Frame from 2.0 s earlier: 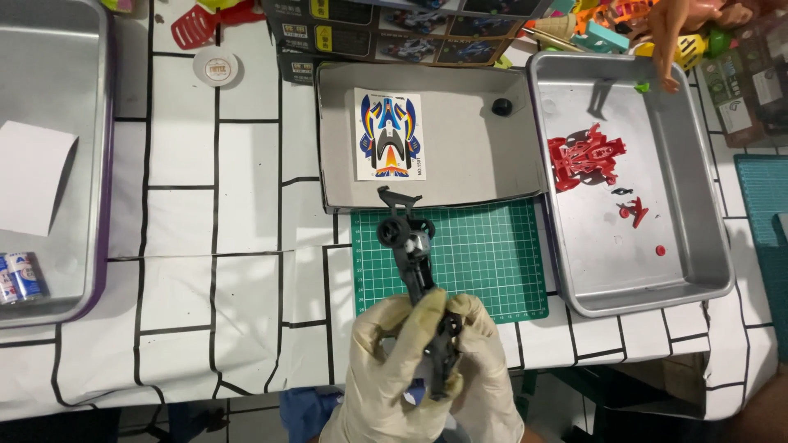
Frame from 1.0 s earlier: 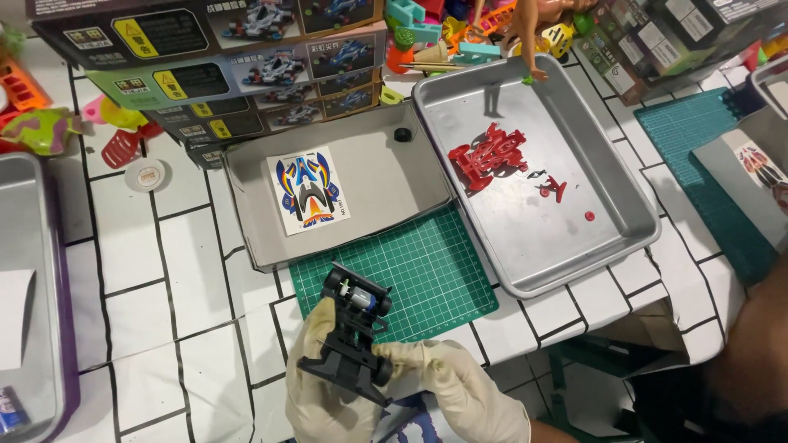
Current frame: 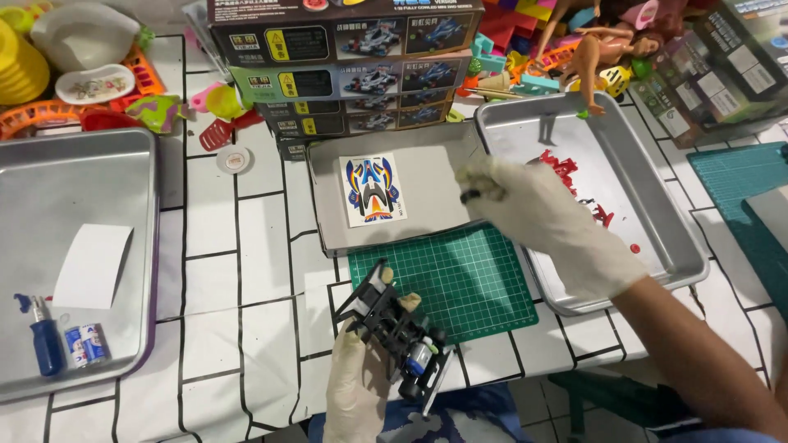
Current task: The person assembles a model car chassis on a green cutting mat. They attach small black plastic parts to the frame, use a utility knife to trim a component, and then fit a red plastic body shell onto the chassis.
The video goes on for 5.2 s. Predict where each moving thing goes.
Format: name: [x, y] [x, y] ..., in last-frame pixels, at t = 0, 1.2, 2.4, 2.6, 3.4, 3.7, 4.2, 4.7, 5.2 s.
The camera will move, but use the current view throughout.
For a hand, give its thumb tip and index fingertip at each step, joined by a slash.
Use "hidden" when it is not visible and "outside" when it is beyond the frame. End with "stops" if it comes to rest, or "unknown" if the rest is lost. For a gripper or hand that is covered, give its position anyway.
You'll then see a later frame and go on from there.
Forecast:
black model car chassis: [399, 336] [398, 330] [407, 332] [413, 330] [422, 292] [410, 296] [404, 298] [405, 297] [419, 297]
small black wheel: [469, 196] [426, 288] [431, 295] [437, 293] [433, 262] [404, 265] [398, 269] [393, 272] [387, 275]
left hand: [352, 328]/[386, 284] [350, 327]/[379, 312] [370, 347]/[394, 310] [380, 343]/[408, 317] [401, 319]/[391, 284] [391, 309]/[391, 287] [389, 315]/[386, 301] [387, 320]/[385, 314] [377, 306]/[365, 292]
right hand: [487, 201]/[459, 186] [427, 298]/[425, 281] [430, 309]/[434, 291] [433, 306]/[438, 288] [436, 274]/[438, 254] [401, 341]/[397, 251] [386, 319]/[385, 286] [385, 316]/[385, 285] [472, 313]/[470, 250]

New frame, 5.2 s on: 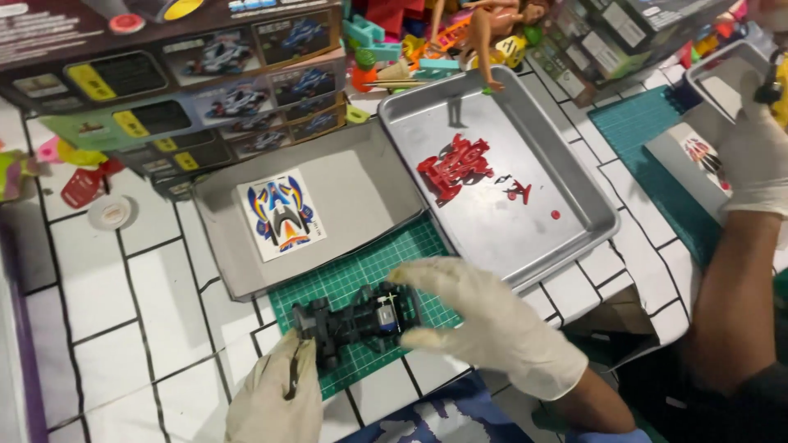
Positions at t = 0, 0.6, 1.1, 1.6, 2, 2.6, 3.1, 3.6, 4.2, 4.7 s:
black model car chassis: [353, 324] [367, 331] stops
red car body shell: [454, 167] [458, 166] [460, 152] [460, 152] [460, 152] [448, 152] [451, 155] [459, 156] [312, 286] [295, 286]
small red spoiler piece: [520, 192] [520, 192] [526, 190] [533, 187] [502, 149] [473, 147] [474, 151] [489, 145] [353, 256] [368, 274]
left hand: [309, 344]/[297, 330] [363, 377]/[299, 293] [357, 370]/[313, 300] [351, 375]/[310, 307] [349, 375]/[308, 313] [343, 373]/[304, 315] [351, 377]/[306, 315] [337, 373]/[300, 315] [330, 282]/[329, 268] [330, 295]/[310, 280]
right hand: [403, 335]/[392, 265] [480, 165]/[483, 153] [522, 175]/[509, 167] [530, 194]/[530, 193] [512, 157]/[504, 152] [467, 153]/[462, 147] [466, 159]/[463, 155] [468, 161]/[468, 152] [351, 293]/[359, 282] [366, 278]/[374, 269]

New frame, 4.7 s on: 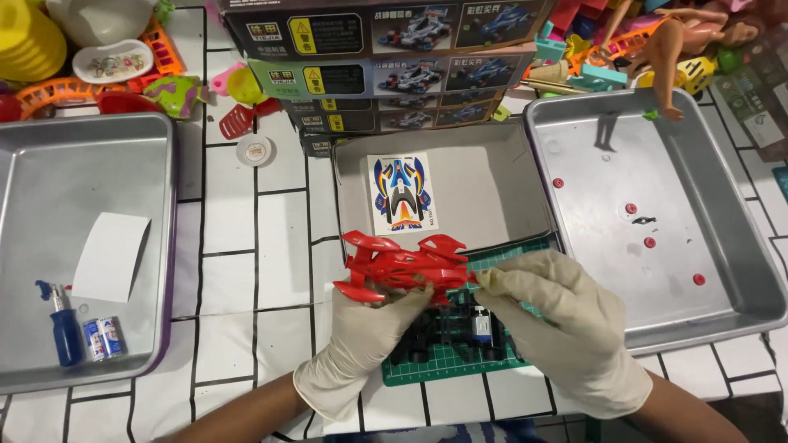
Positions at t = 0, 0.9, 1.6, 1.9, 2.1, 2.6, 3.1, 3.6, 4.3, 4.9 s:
red car body shell: [401, 269] [386, 306] [389, 302] [393, 305] [391, 314] [387, 319] [394, 309] [403, 307] [408, 293] [555, 302]
small red spoiler piece: [472, 278] [460, 288] [474, 292] [480, 293] [484, 294] [489, 307] [485, 308] [489, 302] [491, 293] [661, 313]
left hand: [430, 287]/[412, 266] [437, 297]/[424, 273] [428, 277]/[453, 268] [364, 310]/[395, 306] [428, 320]/[447, 306] [430, 317]/[431, 302] [483, 310]/[492, 306] [408, 303]/[413, 295] [434, 319]/[421, 300] [420, 299]/[428, 251]
right hand: [475, 284]/[493, 280] [466, 292]/[486, 273] [469, 301]/[488, 291] [471, 306]/[491, 299] [472, 309]/[488, 299] [476, 310]/[477, 289] [465, 320]/[464, 302] [464, 318]/[464, 297] [463, 314]/[464, 294] [631, 331]/[622, 291]

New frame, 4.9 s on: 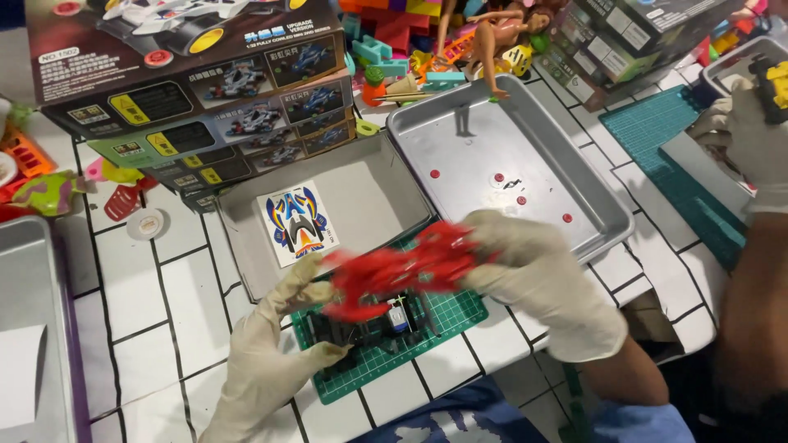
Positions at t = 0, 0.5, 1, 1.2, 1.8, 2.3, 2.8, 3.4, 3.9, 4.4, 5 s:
black model car chassis: [369, 327] [369, 327] [369, 327] [369, 327] [360, 331] [370, 329] [361, 332] [357, 337] [369, 333] [384, 300] [371, 310]
red car body shell: [400, 271] [504, 213] [358, 317] [362, 317] [369, 322] [369, 324] [360, 329] [353, 332] [370, 326] [384, 303] [371, 330]
small red spoiler piece: [480, 252] [557, 208] [400, 281] [403, 280] [416, 290] [422, 311] hidden hidden [414, 296] [431, 280] [404, 312]
left hand: [314, 309]/[313, 265] [345, 390]/[302, 315] [345, 382]/[301, 319] [346, 383]/[308, 321] [350, 382]/[318, 338] [349, 390]/[309, 321] [346, 386]/[308, 333] [346, 387]/[304, 313] [355, 401]/[324, 306] [363, 352]/[332, 305] [387, 339]/[371, 299]
right hand: [463, 274]/[451, 244] [536, 223]/[537, 194] [396, 297]/[386, 290] [397, 295]/[388, 288] [404, 302]/[403, 301] [404, 352]/[374, 286] [371, 344]/[355, 318] [361, 348]/[345, 322] [413, 311]/[423, 280] [426, 296]/[444, 267] [375, 343]/[400, 315]

